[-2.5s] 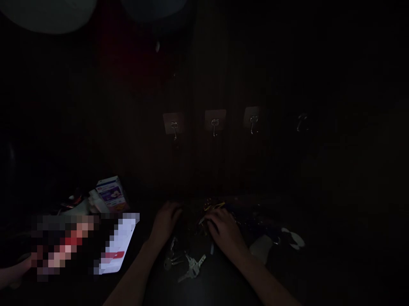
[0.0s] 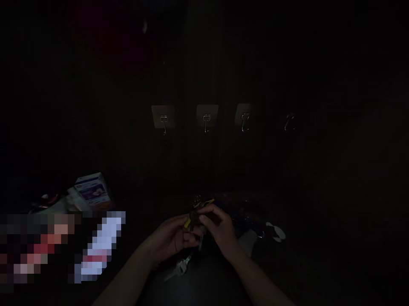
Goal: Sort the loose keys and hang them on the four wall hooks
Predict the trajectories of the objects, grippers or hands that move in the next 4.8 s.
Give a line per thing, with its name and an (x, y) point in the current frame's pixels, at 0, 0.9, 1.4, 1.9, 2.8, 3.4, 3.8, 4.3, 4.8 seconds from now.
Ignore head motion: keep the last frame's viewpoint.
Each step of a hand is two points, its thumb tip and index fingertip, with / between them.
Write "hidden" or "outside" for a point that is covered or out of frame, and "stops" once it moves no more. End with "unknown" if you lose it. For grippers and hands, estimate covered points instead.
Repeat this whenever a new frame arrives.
dark key with yellow tag: (190, 223) (195, 215) (170, 159) (168, 140) (167, 144) stops
left hand: (190, 218)/(196, 221) (195, 214)/(197, 215) (165, 150)/(165, 152) (164, 131)/(164, 134) (159, 136)/(157, 138) (154, 184)/(156, 183) (157, 210)/(161, 211) (162, 225)/(165, 225) (158, 223)/(162, 218)
right hand: (200, 216)/(199, 216) (200, 214)/(201, 219) (199, 216)/(199, 222) (194, 221)/(196, 228) (194, 220)/(195, 227) (191, 222)/(192, 227) (191, 223)/(191, 227) (191, 222)/(191, 226) (194, 220)/(193, 223)

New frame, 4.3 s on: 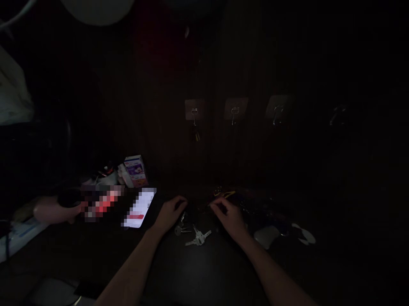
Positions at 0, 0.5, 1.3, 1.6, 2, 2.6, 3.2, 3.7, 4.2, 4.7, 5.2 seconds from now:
black-headed key: hidden hidden hidden hidden (201, 211) (201, 212) (204, 212) (202, 210) (180, 172) (192, 131) (193, 132)
left hand: (186, 202)/(189, 203) (183, 200)/(187, 198) (193, 229)/(200, 222) (193, 219)/(195, 220) (198, 206)/(198, 208) (200, 213)/(203, 208) (201, 216)/(206, 207) (200, 213)/(203, 204) (184, 171)/(181, 162) (194, 130)/(191, 122) (195, 131)/(195, 124)
right hand: (212, 204)/(211, 208) (215, 204)/(214, 207) (211, 208)/(207, 209) (211, 208)/(207, 209) (206, 210)/(203, 208) (205, 211)/(203, 212) (207, 211)/(206, 214) (207, 209)/(205, 212) (207, 212)/(202, 213) (212, 207)/(207, 209) (213, 205)/(208, 207)

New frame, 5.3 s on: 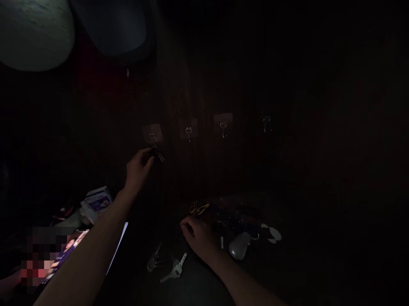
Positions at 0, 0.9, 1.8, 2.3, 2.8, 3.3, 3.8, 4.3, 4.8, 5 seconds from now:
bunch of large silver keys: (176, 269) (176, 269) (174, 265) (165, 251) (166, 250) (173, 243) (171, 243) (168, 241) (169, 238) (170, 237)
grey keys with round fob: (153, 264) (153, 264) (154, 260) (154, 257) (154, 259) hidden hidden hidden (151, 256) (146, 255)
left hand: (153, 157)/(153, 149) (156, 221)/(159, 213) (174, 255)/(175, 234) (152, 231)/(157, 226) (154, 234)/(158, 230) (176, 245)/(177, 239) (173, 246)/(173, 240) (165, 244)/(168, 243) (155, 236)/(156, 238) (146, 229)/(150, 229)
right hand: (184, 226)/(179, 229) (198, 227)/(194, 229) (194, 245)/(186, 236) (198, 230)/(193, 224) (205, 222)/(201, 218) (202, 222)/(197, 220) (199, 224)/(194, 224) (199, 224)/(194, 224) (185, 245)/(176, 241) (180, 244)/(172, 240)

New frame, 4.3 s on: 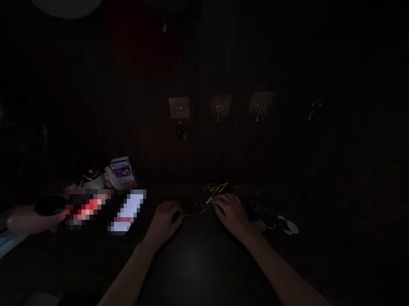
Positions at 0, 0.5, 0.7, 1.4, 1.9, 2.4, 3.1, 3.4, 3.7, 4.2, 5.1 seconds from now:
bunch of large silver keys: (183, 214) (184, 211) (185, 210) (187, 206) (193, 211) (202, 205) (198, 204) (196, 204) (199, 204) (200, 205) (178, 160)
left hand: (181, 216)/(183, 215) (172, 207)/(172, 210) (164, 200)/(167, 201) (180, 201)/(186, 197) (194, 213)/(194, 206) (201, 198)/(205, 203) (195, 199)/(202, 203) (193, 200)/(201, 203) (194, 199)/(204, 204) (201, 206)/(203, 201) (180, 150)/(180, 154)
right hand: (215, 205)/(210, 204) (200, 220)/(192, 215) (195, 218)/(188, 214) (192, 198)/(191, 201) (198, 197)/(196, 199) (207, 188)/(206, 191) (207, 192)/(203, 191) (206, 196)/(203, 192) (206, 195)/(204, 193) (203, 197)/(202, 196) (208, 191)/(206, 194)

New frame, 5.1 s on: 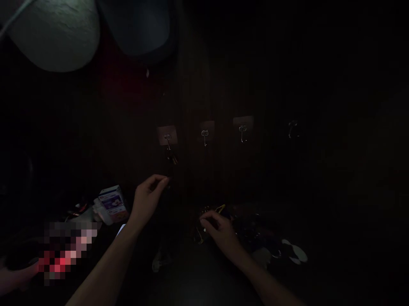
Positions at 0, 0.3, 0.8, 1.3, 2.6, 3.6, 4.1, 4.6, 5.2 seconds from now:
bunch of large silver keys: (168, 188) (167, 166) (167, 156) (170, 158) stops
small silver keys: (162, 252) (162, 252) (162, 252) (162, 252) (162, 252) (161, 250) (164, 248) (160, 225) (162, 231)
left hand: (168, 179)/(169, 182) (166, 156)/(167, 158) (165, 148)/(165, 149) (168, 153)/(169, 150) (163, 189)/(162, 180) (166, 240)/(166, 241) (167, 239)/(167, 242) (158, 223)/(162, 222) (161, 228)/(163, 220)
right hand: (202, 219)/(201, 223) (201, 222)/(199, 225) (200, 225)/(198, 229) (200, 227)/(198, 231) (203, 222)/(201, 223) (227, 206)/(228, 208) (251, 205)/(251, 206) (248, 207)/(247, 208) (247, 208)/(247, 209)

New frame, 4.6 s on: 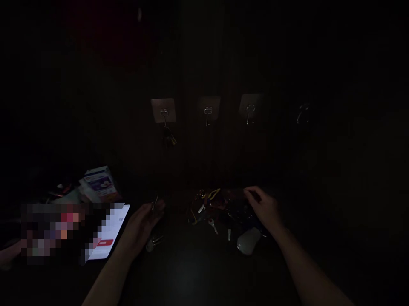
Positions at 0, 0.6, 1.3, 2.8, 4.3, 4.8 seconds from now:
small silver keys: (155, 207) (156, 213) (153, 209) (158, 133) (181, 213) (183, 210)
left hand: (152, 205)/(156, 205) (155, 210)/(157, 203) (154, 197)/(154, 193) (158, 125)/(160, 123) (169, 169)/(168, 162) (180, 215)/(184, 215)

